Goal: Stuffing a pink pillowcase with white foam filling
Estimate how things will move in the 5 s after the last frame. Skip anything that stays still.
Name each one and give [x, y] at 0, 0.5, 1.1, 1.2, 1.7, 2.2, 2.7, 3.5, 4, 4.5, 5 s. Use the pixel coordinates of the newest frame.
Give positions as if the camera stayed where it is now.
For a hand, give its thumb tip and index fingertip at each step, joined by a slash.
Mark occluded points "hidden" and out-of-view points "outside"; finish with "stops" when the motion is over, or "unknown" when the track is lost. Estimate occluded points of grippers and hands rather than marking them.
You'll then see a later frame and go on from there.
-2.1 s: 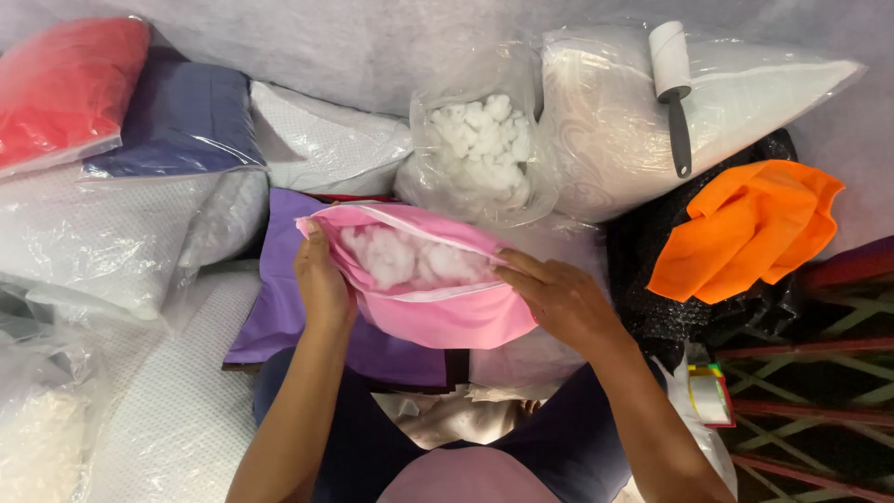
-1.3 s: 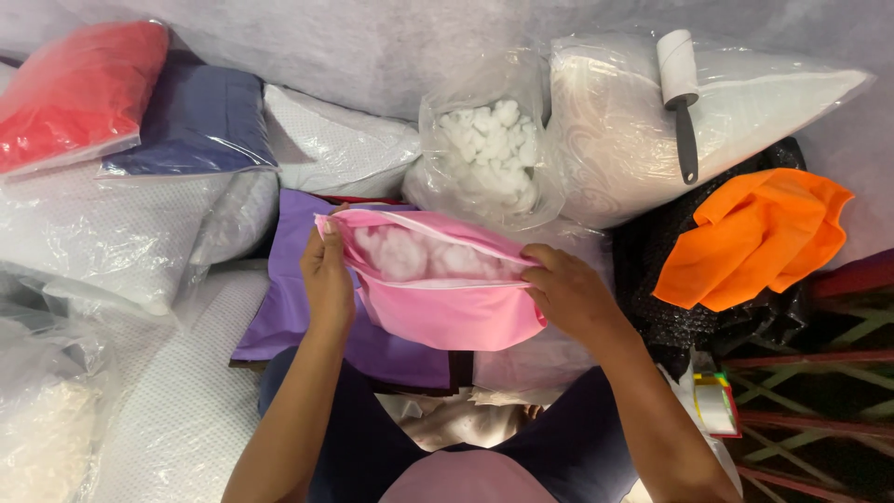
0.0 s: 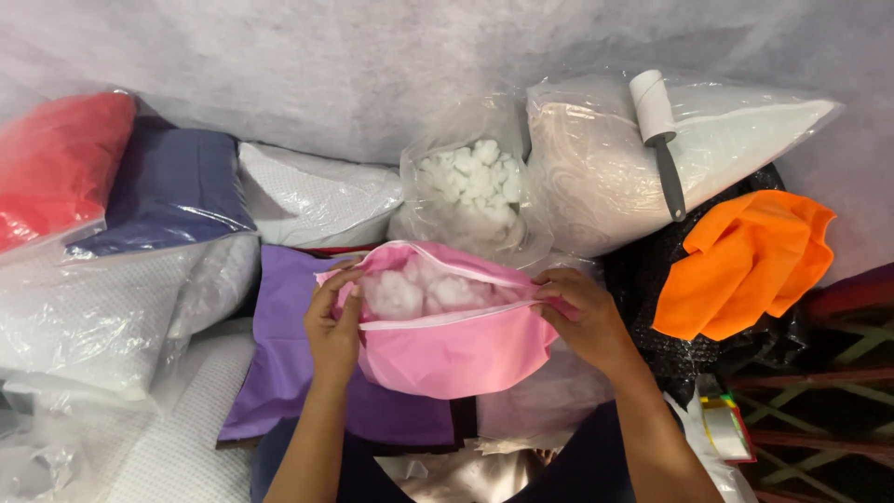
pink zippered pillowcase: [447, 319] [441, 308] [434, 303] [434, 303] [435, 300] [425, 312] [430, 320] [443, 333] [434, 332] [434, 332] [448, 328]
large handful of white foam filling: hidden hidden [479, 159] [483, 161] [484, 163] [480, 188] [363, 314] hidden hidden hidden hidden
left hand: [361, 289]/[365, 274] [353, 287]/[351, 264] [353, 290]/[348, 256] [352, 290]/[344, 258] [350, 291]/[343, 256] [351, 326]/[321, 253] [344, 327]/[307, 257] [362, 328]/[321, 267] [348, 317]/[304, 266] [354, 305]/[310, 257] [344, 319]/[326, 260]
right hand: [536, 306]/[534, 296] [478, 199]/[478, 171] [479, 167]/[490, 153] [492, 164]/[498, 160] [496, 165]/[492, 138] [500, 194]/[496, 159] [388, 316]/[358, 297] [379, 325]/[354, 314] [406, 325]/[400, 327] [399, 356]/[384, 321] [395, 355]/[379, 339]

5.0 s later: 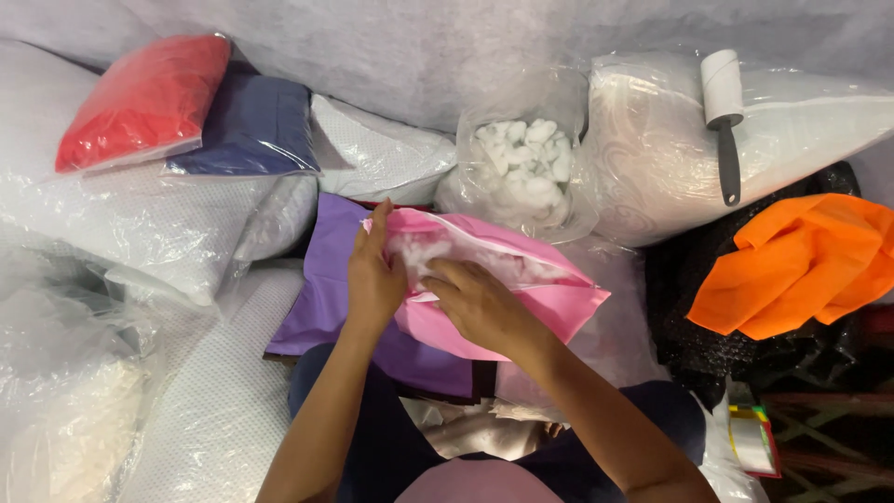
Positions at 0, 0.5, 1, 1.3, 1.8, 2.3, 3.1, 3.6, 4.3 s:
left hand: [395, 264]/[389, 206] [412, 259]/[389, 203] [421, 251]/[402, 218] [484, 319]/[474, 265] [467, 303]/[473, 270] [441, 288]/[446, 259] [386, 253]/[367, 221] [365, 234]/[367, 235] [384, 230]/[386, 231]
right hand: [437, 300]/[425, 282] [456, 307]/[446, 277] [574, 292]/[572, 288] [580, 288]/[576, 286] [589, 300]/[588, 300] [594, 299]/[594, 300] [595, 299]/[596, 298] [570, 302]/[581, 276] [398, 329]/[404, 294]

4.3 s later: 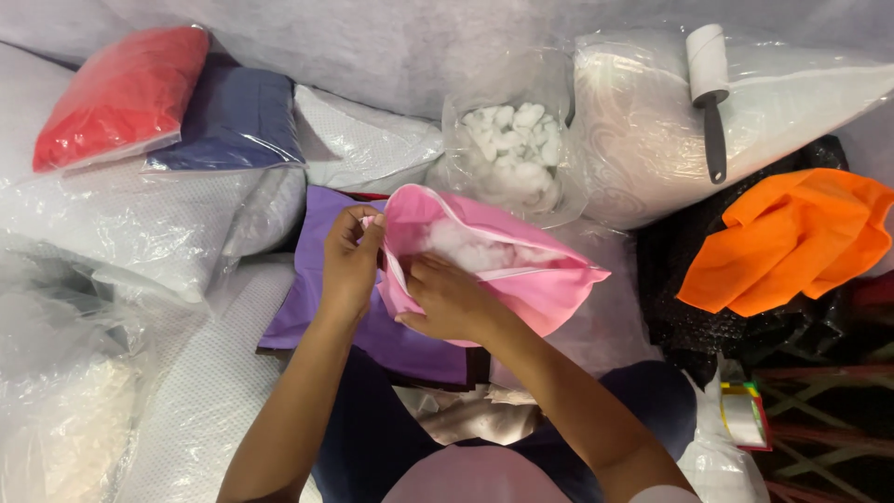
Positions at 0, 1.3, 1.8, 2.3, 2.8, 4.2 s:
left hand: [380, 217]/[382, 218] [471, 313]/[466, 262] [495, 308]/[500, 265] [477, 296]/[477, 250] [377, 217]/[377, 226] [386, 227]/[381, 217]
right hand: [396, 315]/[401, 281] [586, 272]/[582, 271] [582, 280]/[576, 274] [591, 284]/[591, 282] [601, 276]/[600, 271] [514, 295]/[524, 259]

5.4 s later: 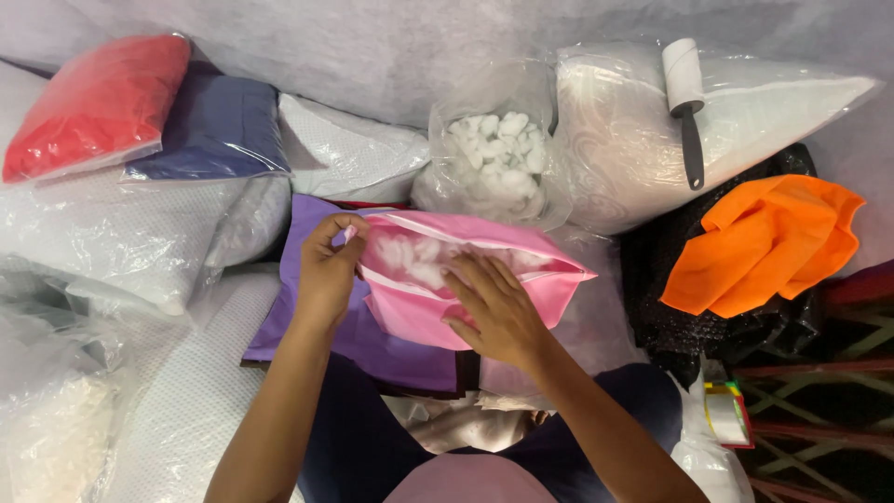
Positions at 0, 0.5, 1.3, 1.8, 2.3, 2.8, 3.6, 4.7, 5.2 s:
pink zippered pillowcase: [465, 279] [459, 275] [469, 283] [465, 283] [462, 279] [459, 278] [448, 277] [435, 273] [429, 270]
small tuft of white foam filling: hidden hidden hidden hidden hidden hidden hidden [518, 155] [378, 266]
left hand: [362, 238]/[366, 227] [351, 235]/[352, 225] [489, 350]/[482, 303] [466, 288]/[467, 286] [429, 285]/[425, 268] [415, 279]/[419, 269] [361, 226]/[356, 225] [339, 232]/[344, 241] [345, 229]/[348, 234]
right hand: [442, 313]/[441, 272] [425, 321]/[420, 281] [583, 232]/[580, 232] [554, 297]/[551, 266] [568, 276]/[568, 275] [562, 280]/[561, 279] [596, 251]/[586, 244] [535, 155]/[540, 149] [385, 297]/[377, 257]

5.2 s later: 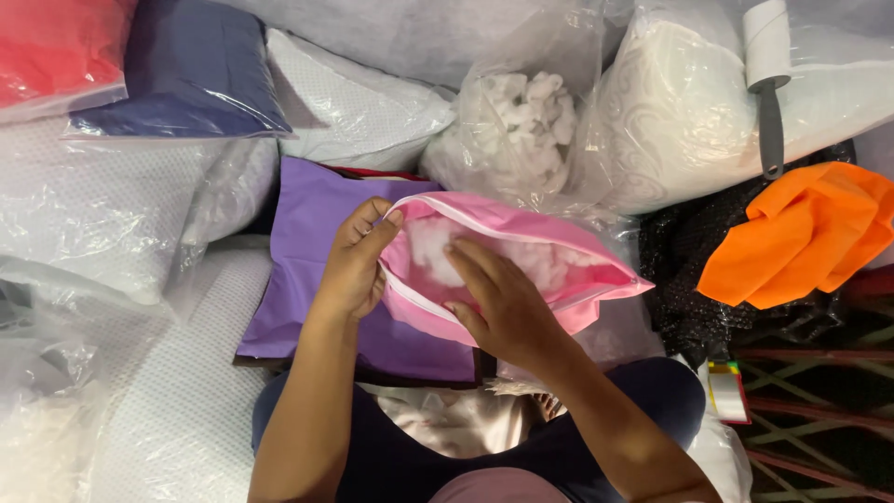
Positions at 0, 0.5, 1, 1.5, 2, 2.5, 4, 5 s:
pink zippered pillowcase: [503, 270] [510, 270] [508, 276] [514, 272] [510, 268] [510, 266] [511, 246] [509, 260]
small tuft of white foam filling: hidden hidden hidden hidden hidden hidden [579, 98] [464, 231]
left hand: [397, 213]/[398, 218] [410, 227]/[414, 225] [393, 216]/[403, 216] [395, 221]/[405, 212] [403, 223]/[411, 202] [403, 223]/[409, 195] [400, 206]/[410, 182] [396, 210]/[407, 192]
right hand: [451, 300]/[445, 253] [434, 295]/[421, 274] [473, 332]/[475, 283] [476, 325]/[474, 269] [462, 316]/[470, 264] [575, 273]/[570, 246] [597, 118]/[617, 118] [480, 313]/[481, 255]

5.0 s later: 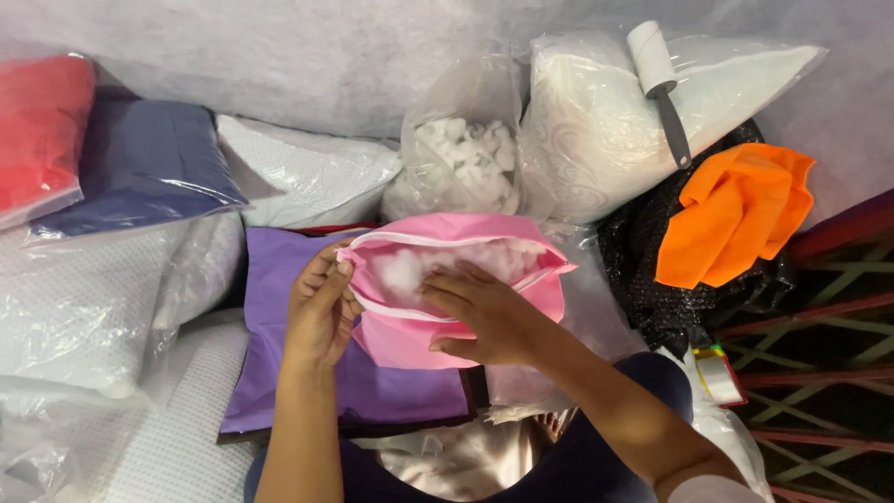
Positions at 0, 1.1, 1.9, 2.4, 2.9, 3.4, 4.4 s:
pink zippered pillowcase: [454, 289] [458, 291] [474, 293] [472, 292] [488, 296] [489, 297] [481, 300]
left hand: [341, 267]/[349, 249] [323, 252]/[323, 243] [414, 299]/[353, 224] [375, 294]/[357, 259] [411, 293]/[405, 247] [432, 276]/[441, 258] [490, 347]/[477, 282]
right hand: [435, 345]/[423, 291] [587, 256]/[581, 253] [587, 264]/[583, 258] [590, 259]/[591, 253] [593, 261]/[592, 253] stops

